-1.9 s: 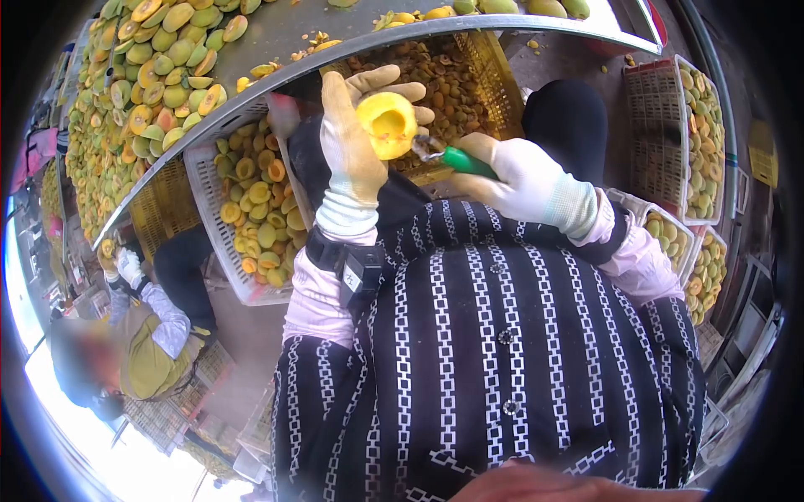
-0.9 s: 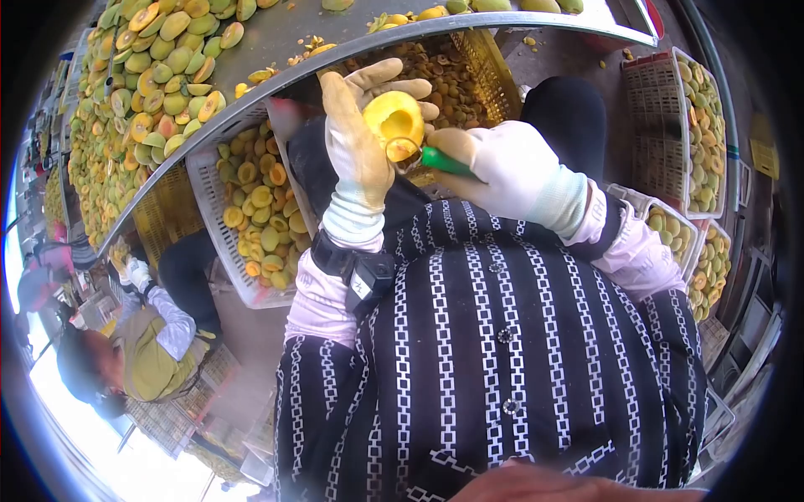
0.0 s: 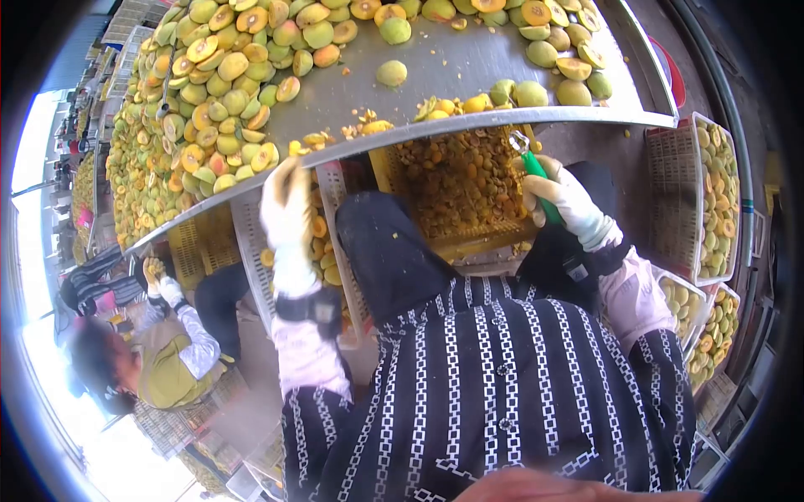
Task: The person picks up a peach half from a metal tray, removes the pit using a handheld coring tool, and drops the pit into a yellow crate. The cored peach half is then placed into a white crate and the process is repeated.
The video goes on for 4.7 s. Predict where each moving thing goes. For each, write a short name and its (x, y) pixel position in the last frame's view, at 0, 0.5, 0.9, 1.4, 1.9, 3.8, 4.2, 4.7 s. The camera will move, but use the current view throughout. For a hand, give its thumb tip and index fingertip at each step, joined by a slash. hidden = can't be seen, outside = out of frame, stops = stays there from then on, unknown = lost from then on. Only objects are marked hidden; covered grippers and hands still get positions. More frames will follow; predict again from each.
green-handled coring tool: (533, 166) (525, 164) (481, 225) (477, 253) (472, 279) (510, 187) (508, 165) (507, 167)
peach half: (392, 73) (380, 74) (382, 192) (442, 245) (446, 243) hidden hidden hidden
peach half: (396, 30) (396, 30) (396, 30) (396, 30) (396, 30) (396, 30) (396, 30) (363, 67)
left hand: (302, 171)/(294, 161) (388, 62)/(374, 62) (350, 178)/(392, 152) (393, 223)/(457, 205) (414, 211)/(462, 222) (292, 229)/(284, 213) (411, 36)/(370, 25) (343, 54)/(369, 47)
right hand: (527, 180)/(518, 165) (525, 178)/(511, 163) (487, 242)/(474, 202) (482, 290)/(465, 250) (472, 294)/(457, 252) (511, 208)/(509, 186) (512, 179)/(503, 176) (513, 180)/(500, 169)

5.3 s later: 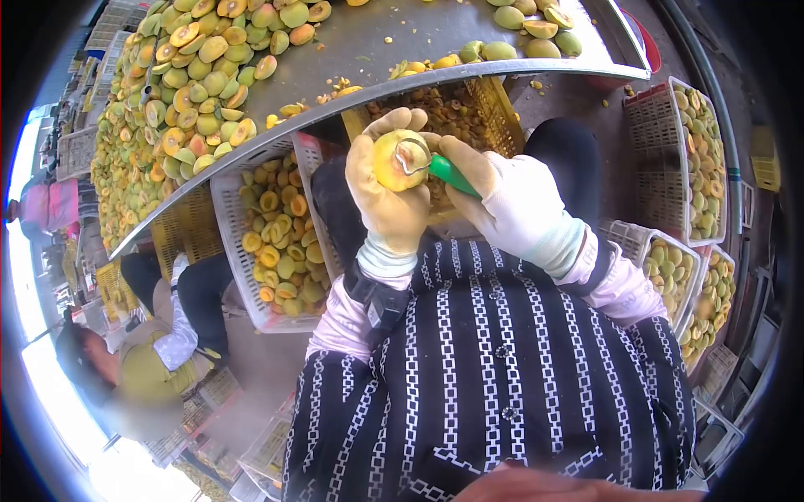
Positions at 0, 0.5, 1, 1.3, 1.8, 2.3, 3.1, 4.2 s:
green-handled coring tool: (443, 169) (442, 178) (445, 190) (436, 194) (432, 191) (421, 183) (455, 182) (485, 112)
peach half: (401, 159) (411, 170) (418, 172) (413, 174) (408, 174) (406, 155) (380, 160) hidden
left hand: (353, 140)/(398, 111) (364, 153)/(405, 125) (387, 134)/(428, 142) (385, 136)/(425, 143) (385, 134)/(421, 146) (382, 128)/(415, 127) (340, 136)/(388, 127) outside
right hand: (463, 193)/(450, 144) (458, 199)/(464, 180) (457, 218)/(458, 196) (441, 227)/(442, 200) (436, 227)/(441, 219) (419, 210)/(446, 220) (457, 196)/(459, 175) (495, 120)/(484, 125)

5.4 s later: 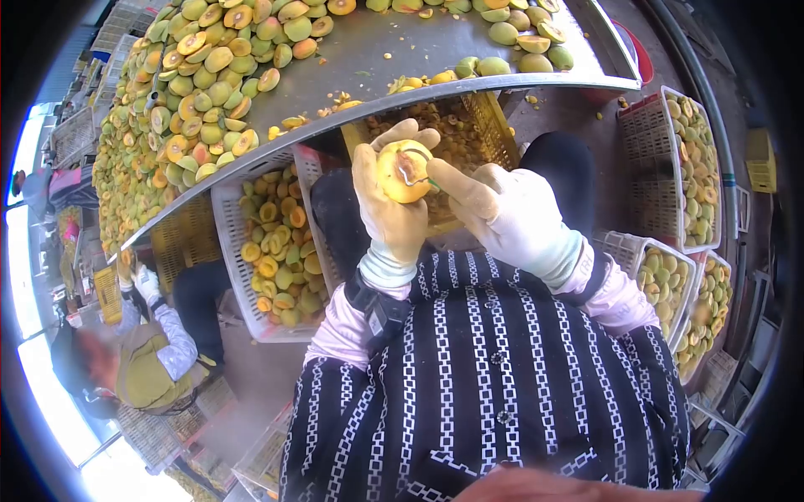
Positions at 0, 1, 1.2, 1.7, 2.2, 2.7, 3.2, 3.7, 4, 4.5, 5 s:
green-handled coring tool: (436, 183) (433, 206) (427, 211) (421, 212) (422, 197) (441, 195) (467, 154) (463, 141) (465, 145) (474, 151) (469, 175)
peach half: (404, 171) (397, 191) (397, 194) (393, 193) (400, 175) (402, 174) hidden hidden hidden hidden hidden
peach half: hidden hidden hidden hidden hidden hidden hidden hidden (339, 45) (336, 116) (423, 166)
left hand: (399, 156)/(404, 133) (362, 167)/(395, 151) (365, 165)/(401, 161) (356, 164)/(398, 165) (373, 160)/(390, 147) (360, 154)/(398, 143) (272, 157)/(266, 151) (339, 24)/(317, 21) (349, 51)/(336, 41) (304, 108)/(334, 78) (392, 150)/(417, 108)
right hand: (462, 210)/(436, 163) (438, 231)/(414, 183) (437, 240)/(414, 199) (429, 232)/(413, 204) (438, 199)/(411, 192) (455, 201)/(430, 171) (478, 168)/(460, 143) (476, 152)/(457, 132) (478, 156)/(459, 137) (479, 175)/(465, 140) (466, 204)/(461, 152)

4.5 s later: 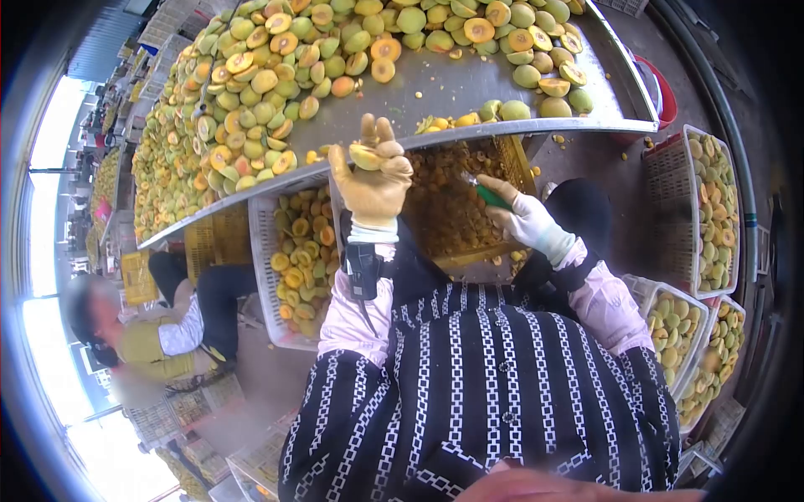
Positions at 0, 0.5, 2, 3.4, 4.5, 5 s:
green-handled coring tool: (487, 193) (473, 219) (472, 233) hidden hidden (444, 244)
peach half: (366, 156) (436, 207) (435, 217) (430, 208) hidden (425, 217)
left hand: (338, 145)/(365, 122) (410, 191)/(435, 154) (372, 193)/(425, 162) (374, 173)/(423, 156) (408, 173)/(426, 163) (404, 174)/(430, 180)
right hand: (490, 216)/(480, 183) (469, 243)/(468, 198) (469, 265)/(453, 219) (468, 253)/(442, 206) (452, 259)/(434, 217) (447, 261)/(433, 224)

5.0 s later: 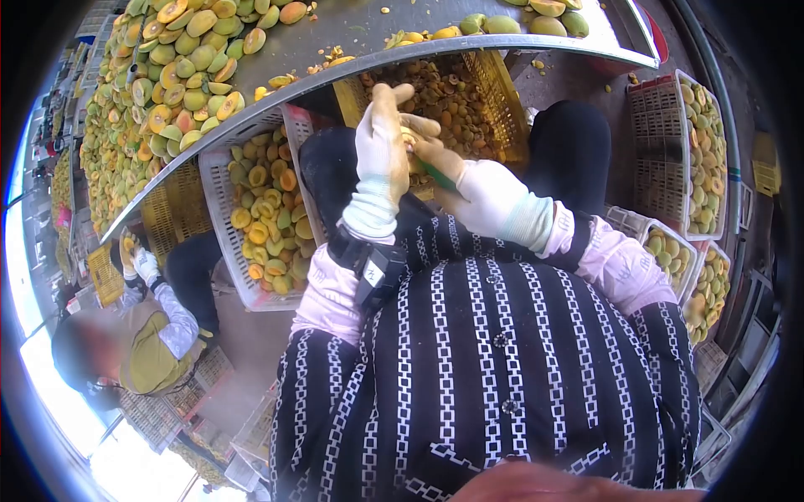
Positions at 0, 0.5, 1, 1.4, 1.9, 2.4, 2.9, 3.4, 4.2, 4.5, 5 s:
green-handled coring tool: (435, 173) (434, 155) (433, 133) (433, 144) (442, 144) (410, 138) (421, 155) (430, 171) (433, 158) (428, 161) (428, 165)
peach half: (407, 142) (404, 152) (392, 117) (386, 109) (381, 117) (392, 133) (395, 141) (396, 153) (406, 130) (407, 138) (408, 146)
left hand: (377, 87)/(409, 97) (354, 109)/(390, 98) (355, 103)/(374, 73) (344, 99)/(385, 68) (330, 106)/(383, 78) (355, 114)/(400, 98) (352, 113)/(410, 110) (382, 104)/(417, 131) (361, 108)/(408, 106) (379, 106)/(418, 121) (380, 108)/(423, 126)
right hand: (439, 194)/(418, 149) (458, 182)/(421, 145) (443, 163)/(420, 105) (442, 172)/(419, 116) (456, 168)/(432, 125) (452, 167)/(421, 127) (445, 185)/(415, 132) (433, 195)/(406, 143) (440, 186)/(447, 165) (429, 192)/(441, 177) (435, 199)/(438, 195)

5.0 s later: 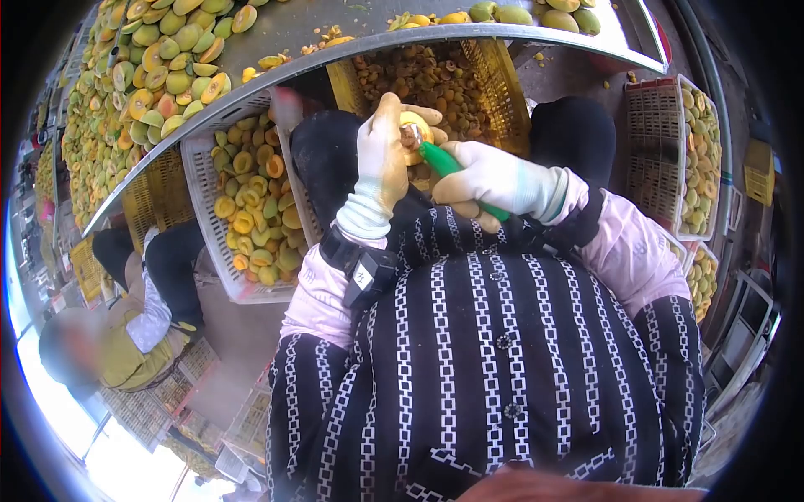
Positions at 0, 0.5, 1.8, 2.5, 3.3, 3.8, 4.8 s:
green-handled coring tool: (437, 158) (438, 162) (494, 123) (518, 114) (515, 76) (508, 138) (480, 193)
peach half: outside outside outside outside outside (383, 96) (449, 201)
left hand: (385, 93)/(430, 115) (389, 95)/(432, 119) (397, 120)/(438, 115) (242, 180)/(222, 160) outside (325, 76)/(383, 50) (395, 162)/(460, 149)
right hand: (444, 196)/(446, 191) (438, 196)/(445, 194) (489, 148)/(497, 131) (521, 137)/(512, 113) (530, 94)/(502, 78) (509, 163)/(500, 116) (478, 251)/(470, 199)

